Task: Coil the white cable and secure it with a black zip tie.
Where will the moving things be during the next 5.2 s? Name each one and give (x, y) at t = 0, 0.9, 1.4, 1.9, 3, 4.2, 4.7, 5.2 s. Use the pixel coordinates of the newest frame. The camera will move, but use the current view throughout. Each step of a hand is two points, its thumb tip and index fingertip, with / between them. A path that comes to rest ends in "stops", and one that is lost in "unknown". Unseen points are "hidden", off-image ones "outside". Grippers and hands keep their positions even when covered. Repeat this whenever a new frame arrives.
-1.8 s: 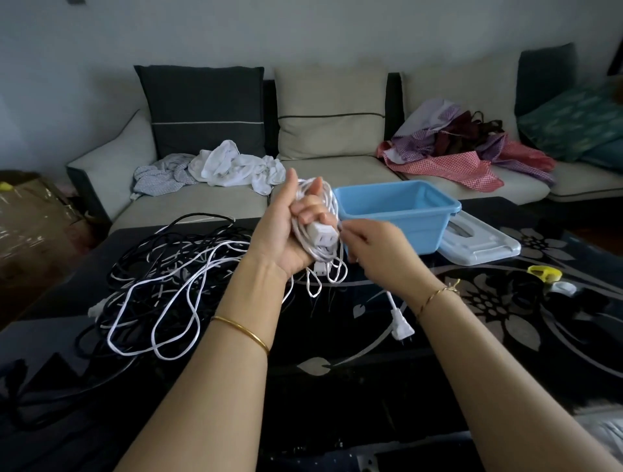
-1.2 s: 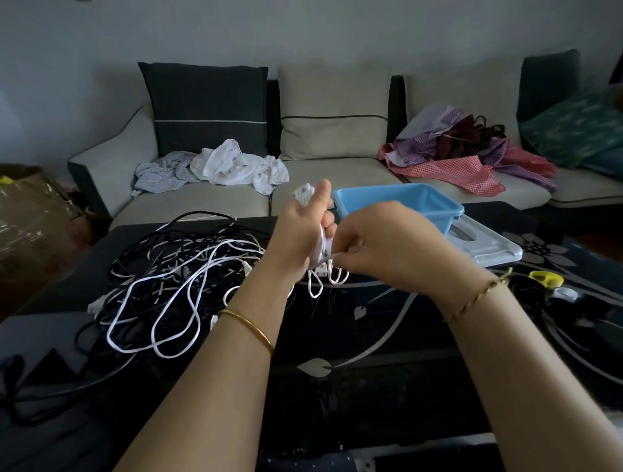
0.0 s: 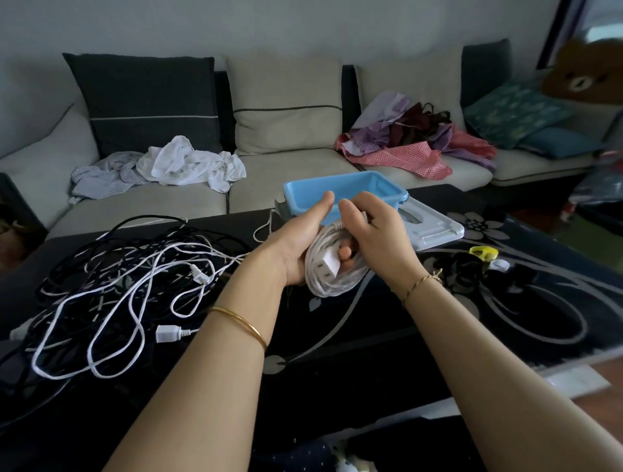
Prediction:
long white extension cable: (334, 261) (412, 276) (415, 281) (401, 276) (353, 253) (267, 268) (279, 264) (282, 264)
black cable tie: hidden hidden hidden hidden hidden (276, 260) (283, 251) (288, 249)
left hand: (333, 191)/(362, 235) (412, 259)/(418, 265) (430, 269)/(434, 266) (402, 251)/(406, 257) (347, 225)/(346, 235) (259, 234)/(261, 255) (280, 224)/(278, 243) (287, 223)/(287, 236)
right hand: (339, 202)/(355, 223) (430, 224)/(438, 248) (429, 234)/(435, 254) (437, 234)/(427, 254) (414, 243)/(411, 243) (279, 257)/(278, 263) (284, 248)/(286, 250) (301, 241)/(306, 250)

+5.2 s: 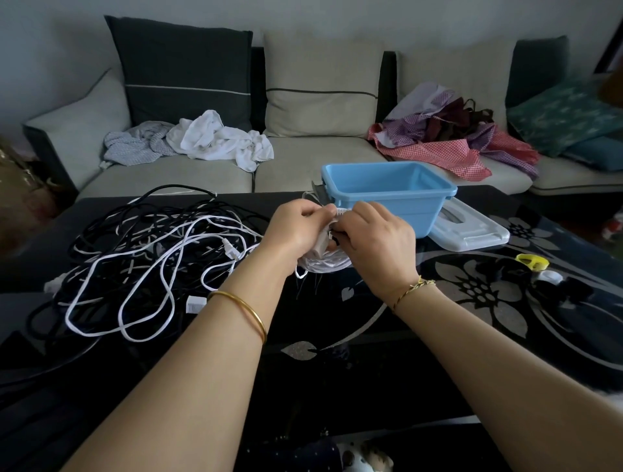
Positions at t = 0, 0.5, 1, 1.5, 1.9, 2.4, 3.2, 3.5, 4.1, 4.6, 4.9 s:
long white extension cable: (325, 247) (324, 243) (333, 237) (341, 240) (339, 241) (339, 244) (338, 248) (345, 253) (343, 250) (354, 254) (352, 255)
black cable tie: (333, 233) (341, 229) (352, 214) (360, 207) (355, 209) (347, 216) (342, 223) (347, 225) (346, 220) (357, 216) (355, 214)
left hand: (335, 205)/(334, 219) (331, 205)/(331, 207) (344, 204)/(335, 189) (343, 205)/(340, 197) (343, 201)/(348, 205) (343, 204)/(349, 205) (338, 215)/(337, 208) (336, 225)/(341, 219) (344, 213)/(343, 210) (348, 227)/(350, 220) (348, 230)/(348, 223)
right hand: (347, 226)/(353, 235) (336, 231)/(351, 224) (346, 221)/(356, 213) (351, 218)/(363, 212) (352, 216)/(361, 213) (352, 210)/(362, 211) (351, 217)/(353, 218) (350, 206)/(353, 204) (349, 205)/(352, 205) (353, 205)/(356, 201) (350, 206)/(358, 204)

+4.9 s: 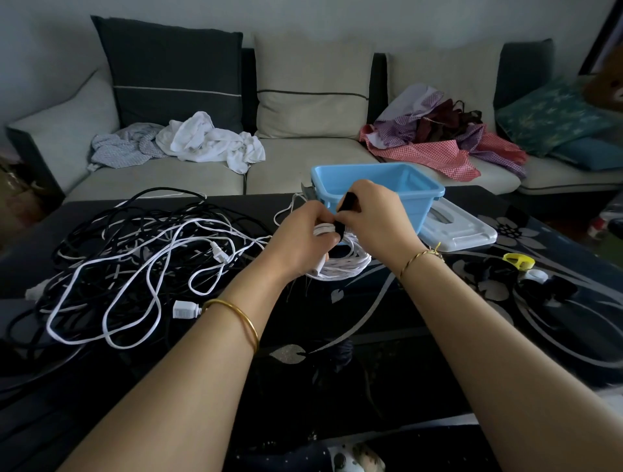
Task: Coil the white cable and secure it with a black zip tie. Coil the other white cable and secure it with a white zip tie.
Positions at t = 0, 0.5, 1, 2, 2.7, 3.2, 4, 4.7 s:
long white extension cable: (340, 257) (344, 254) (347, 250) (350, 250) (361, 254) (344, 254) (381, 261) (394, 257)
black cable tie: (343, 216) (341, 214) (345, 214) (344, 230) (357, 233) (334, 231) (383, 247) hidden
left hand: (336, 232)/(335, 225) (336, 232)/(337, 175) (338, 228)/(339, 168) (326, 231)/(333, 218) (348, 228)/(347, 227) (337, 232)/(328, 226) (331, 240)/(337, 237) (288, 277)/(284, 268)
right hand: (337, 208)/(345, 206) (329, 216)/(349, 224) (332, 212)/(350, 218) (326, 223)/(341, 219) (350, 229)/(352, 229) (331, 218)/(337, 228) (387, 240)/(390, 236) (425, 241)/(419, 252)

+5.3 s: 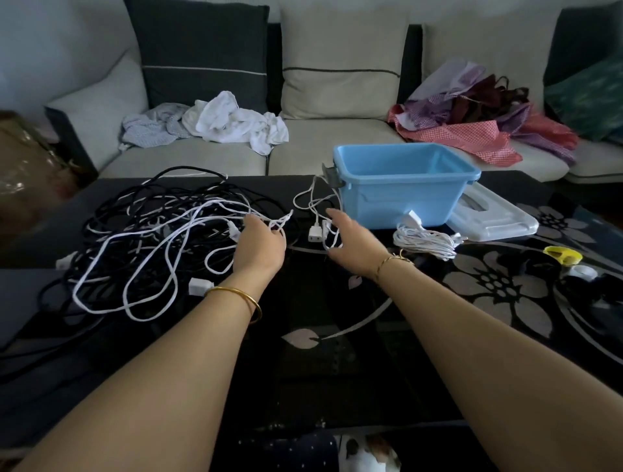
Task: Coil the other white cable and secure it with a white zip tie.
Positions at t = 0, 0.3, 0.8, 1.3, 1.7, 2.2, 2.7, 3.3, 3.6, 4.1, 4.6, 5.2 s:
short white extension cable: (317, 214) (318, 222) (350, 259) (344, 256) (370, 227) (319, 255) (313, 256) (329, 229) (350, 219) (361, 207) (335, 214) (328, 226)
left hand: (267, 228)/(264, 225) (261, 252)/(273, 244) (305, 274)/(316, 247) (304, 264)/(300, 247) (293, 236)/(291, 243) (176, 191)/(187, 176) (295, 152)/(324, 168) (259, 121)/(265, 121) (308, 185)/(269, 133) (287, 152)/(270, 101) (288, 149)/(286, 105) (231, 112)/(219, 77)
right hand: (333, 249)/(327, 209) (307, 285)/(310, 276) (358, 252)/(376, 274) (355, 268)/(348, 256) (402, 225)/(406, 217) (439, 242)/(425, 235) (304, 218)/(296, 194) (344, 229)/(352, 233) (369, 183)/(365, 185) (367, 211)/(383, 206) (327, 243)/(328, 252) (425, 249)/(426, 242)

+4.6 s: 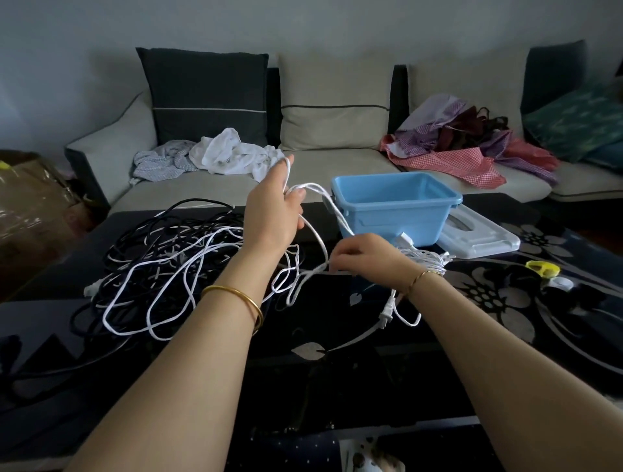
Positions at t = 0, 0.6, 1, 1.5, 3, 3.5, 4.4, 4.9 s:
short white extension cable: (336, 238) (329, 249) (363, 271) (373, 260) (370, 283) (350, 260) (351, 288) (372, 267)
left hand: (295, 185)/(292, 150) (249, 158)/(239, 132) (351, 192)/(350, 177) (321, 172)/(349, 175) (341, 215)/(348, 229) (276, 164)/(299, 174) (268, 150)/(283, 142) (258, 190)/(247, 170)
right hand: (330, 263)/(331, 271) (417, 267)/(418, 261) (364, 184)/(360, 207) (332, 191)/(325, 214) (334, 199)/(341, 200) (390, 272)/(378, 268) (307, 256)/(300, 257) (309, 221)/(324, 249)

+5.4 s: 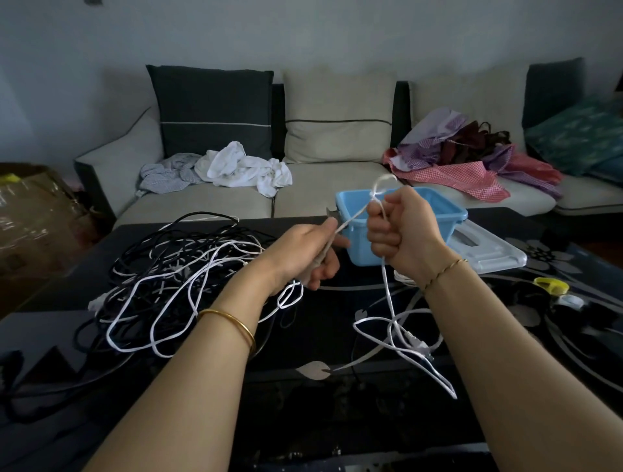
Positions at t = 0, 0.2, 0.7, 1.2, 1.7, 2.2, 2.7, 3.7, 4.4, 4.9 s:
short white extension cable: (387, 287) (397, 286) (346, 270) (378, 288) (331, 232) (327, 258) (311, 241) (325, 237) (301, 239) (302, 221)
left hand: (335, 219)/(349, 244) (330, 217)/(357, 246) (245, 187)/(265, 174) (319, 199)/(333, 204) (322, 183)/(357, 201) (297, 184)/(311, 186) (285, 184)/(299, 186) (334, 198)/(362, 220) (293, 190)/(319, 196) (289, 186)/(315, 177)
right hand: (381, 200)/(376, 212) (389, 211)/(392, 217) (346, 269)/(347, 284) (339, 229)/(360, 236) (357, 223)/(351, 241) (326, 279)/(313, 285) (344, 295)/(331, 300) (359, 220)/(353, 238) (363, 275)/(343, 251) (321, 243)/(308, 257)

